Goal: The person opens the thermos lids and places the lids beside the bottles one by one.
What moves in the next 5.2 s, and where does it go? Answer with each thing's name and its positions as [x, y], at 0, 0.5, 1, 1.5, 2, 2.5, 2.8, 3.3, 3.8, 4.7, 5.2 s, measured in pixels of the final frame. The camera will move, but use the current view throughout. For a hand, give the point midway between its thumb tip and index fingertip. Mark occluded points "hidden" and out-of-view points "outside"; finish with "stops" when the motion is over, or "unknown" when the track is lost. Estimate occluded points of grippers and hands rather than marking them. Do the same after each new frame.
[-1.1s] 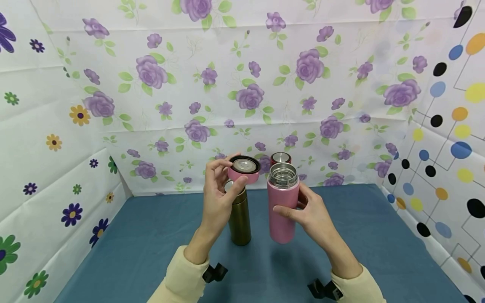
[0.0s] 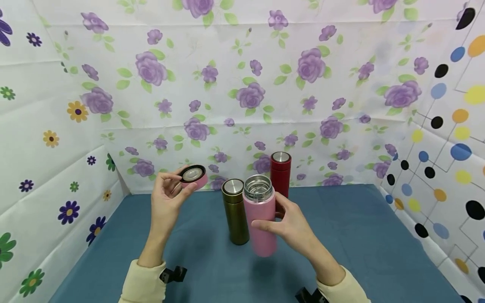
pink thermos bottle: [261, 217] [235, 224] [194, 227] [183, 212] [187, 205] [182, 204] stops
pink thermos lid: [194, 177] [172, 182] [154, 189] [153, 197] [159, 209] [163, 215] [162, 222] [164, 224] stops
left hand: [186, 182] [171, 185] [155, 191] [154, 196] [161, 204] [167, 211] [167, 219] [168, 221] [166, 207] [160, 181] [174, 176]
right hand: [252, 205] [228, 210] [193, 211] [182, 197] [184, 195] [181, 194] [182, 198] [184, 203] [185, 194] [178, 191] [195, 191]

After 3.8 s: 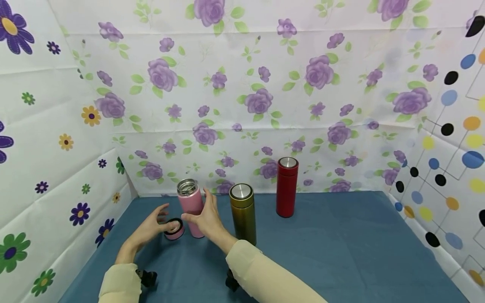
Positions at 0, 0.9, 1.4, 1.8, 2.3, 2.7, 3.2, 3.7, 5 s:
left hand: [173, 211] [169, 185] [184, 180] [205, 181] [222, 185] [226, 184] [224, 183] [230, 190] [241, 206]
right hand: [192, 198] [187, 195] [204, 195] [229, 190] [251, 187] [260, 185] [262, 186] [264, 185] [252, 193]

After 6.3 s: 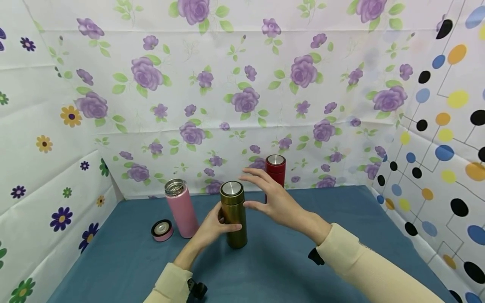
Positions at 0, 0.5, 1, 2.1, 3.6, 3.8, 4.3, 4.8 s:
gold thermos bottle: [235, 221] [251, 220] [262, 220] [258, 221] [256, 222] [256, 223] [259, 225] [261, 232]
gold thermos lid: [232, 192] [248, 187] [264, 183] [260, 185] [257, 185] [256, 185] [257, 187] [258, 192]
left hand: [235, 208] [251, 207] [264, 206] [261, 208] [259, 209] [259, 209] [260, 212] [263, 214]
right hand: [239, 190] [250, 186] [265, 182] [252, 191] [252, 192] [250, 191] [253, 194] [259, 196]

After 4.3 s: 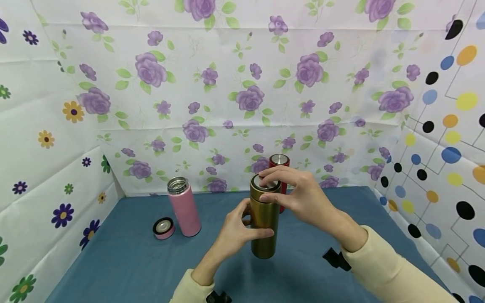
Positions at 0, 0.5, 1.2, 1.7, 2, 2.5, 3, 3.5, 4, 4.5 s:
right hand: [258, 193] [265, 196] [258, 194] [264, 199] [265, 200] [258, 193] [255, 193] [260, 195] [260, 193] [255, 192]

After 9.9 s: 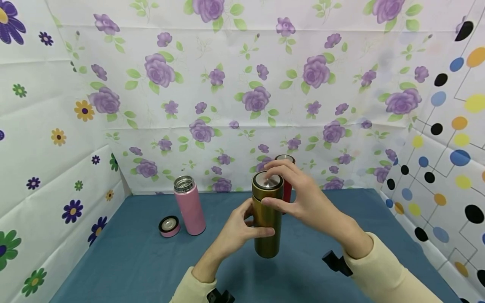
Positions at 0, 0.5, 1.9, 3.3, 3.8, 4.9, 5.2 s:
gold thermos lid: [268, 185] [270, 187] [272, 189] [275, 192] [279, 184] [298, 171] [305, 175]
right hand: [260, 191] [264, 192] [267, 194] [270, 197] [275, 189] [290, 172] [295, 173]

